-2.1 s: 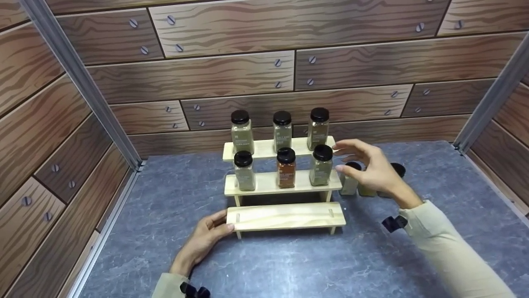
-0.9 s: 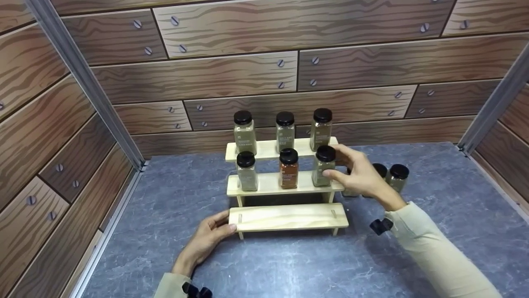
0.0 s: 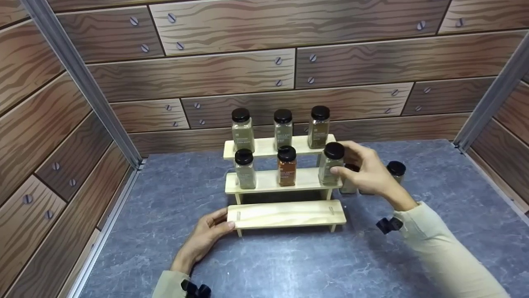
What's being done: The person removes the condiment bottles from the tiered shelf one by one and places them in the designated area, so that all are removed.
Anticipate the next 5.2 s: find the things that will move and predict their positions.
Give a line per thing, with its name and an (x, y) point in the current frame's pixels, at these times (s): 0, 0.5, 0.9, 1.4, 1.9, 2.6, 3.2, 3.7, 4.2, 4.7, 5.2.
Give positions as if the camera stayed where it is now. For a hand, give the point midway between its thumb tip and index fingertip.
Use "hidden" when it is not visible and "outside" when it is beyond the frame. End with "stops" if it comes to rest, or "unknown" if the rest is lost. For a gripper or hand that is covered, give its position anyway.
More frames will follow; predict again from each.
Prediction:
black-lidded jar of green herbs: (331, 165) (341, 165) (350, 167) (357, 170) (358, 176) (356, 187) (355, 190) stops
right hand: (336, 164) (345, 165) (354, 167) (361, 170) (362, 177) (361, 187) (360, 190) (360, 192) (359, 193) (359, 193) (362, 187)

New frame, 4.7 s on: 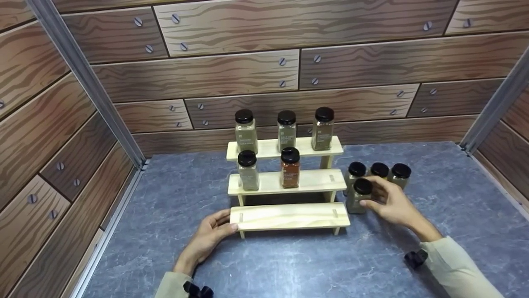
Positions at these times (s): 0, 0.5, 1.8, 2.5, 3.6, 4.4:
right hand: (363, 196) (366, 190) (327, 173) (309, 173) (295, 169) (300, 170)

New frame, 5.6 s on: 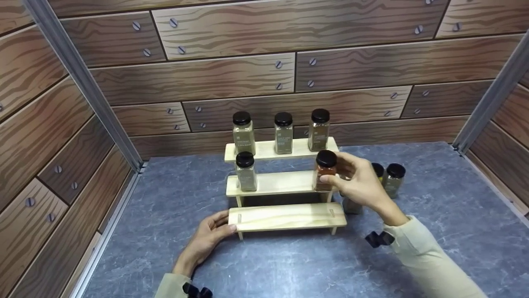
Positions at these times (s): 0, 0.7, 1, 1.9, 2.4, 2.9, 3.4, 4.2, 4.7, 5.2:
black-lidded jar of red spice: (325, 171) (349, 168) (356, 168) (377, 168) (383, 172) (385, 178) (381, 187) (378, 195) stops
right hand: (328, 172) (352, 168) (360, 168) (380, 169) (387, 172) (389, 179) (385, 188) (382, 196) stops

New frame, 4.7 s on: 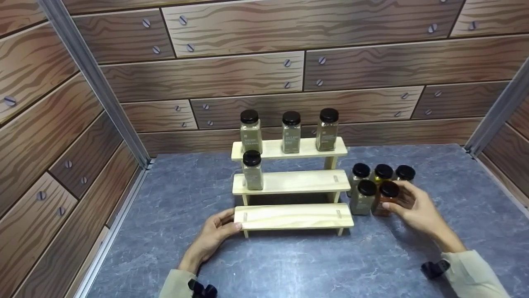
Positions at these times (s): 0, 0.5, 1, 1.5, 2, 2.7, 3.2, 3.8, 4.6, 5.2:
right hand: (389, 199) (388, 199) (394, 189) (389, 179) (362, 177) (321, 173) (299, 173) (279, 173) (262, 170) (255, 171)

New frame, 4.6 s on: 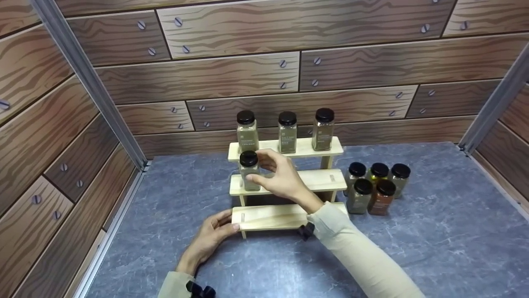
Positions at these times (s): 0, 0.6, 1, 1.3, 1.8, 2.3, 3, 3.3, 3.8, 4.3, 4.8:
black-lidded jar of pale grey spice: (250, 171) (249, 171) (252, 171) (255, 172) (271, 174) (290, 176) (310, 178) (319, 178) (340, 177) (361, 173) (380, 169)
right hand: (259, 170) (252, 172) (254, 172) (258, 172) (274, 174) (292, 176) (311, 178) (322, 178) (343, 177) (363, 174) (381, 170)

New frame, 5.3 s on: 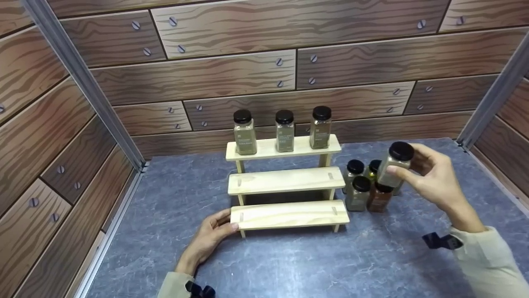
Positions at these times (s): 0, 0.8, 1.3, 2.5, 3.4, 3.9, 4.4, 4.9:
black-lidded jar of pale grey spice: (395, 165) (416, 165) (418, 168) (407, 185) (403, 193) stops
right hand: (395, 165) (417, 165) (418, 168) (410, 184) (407, 192) stops

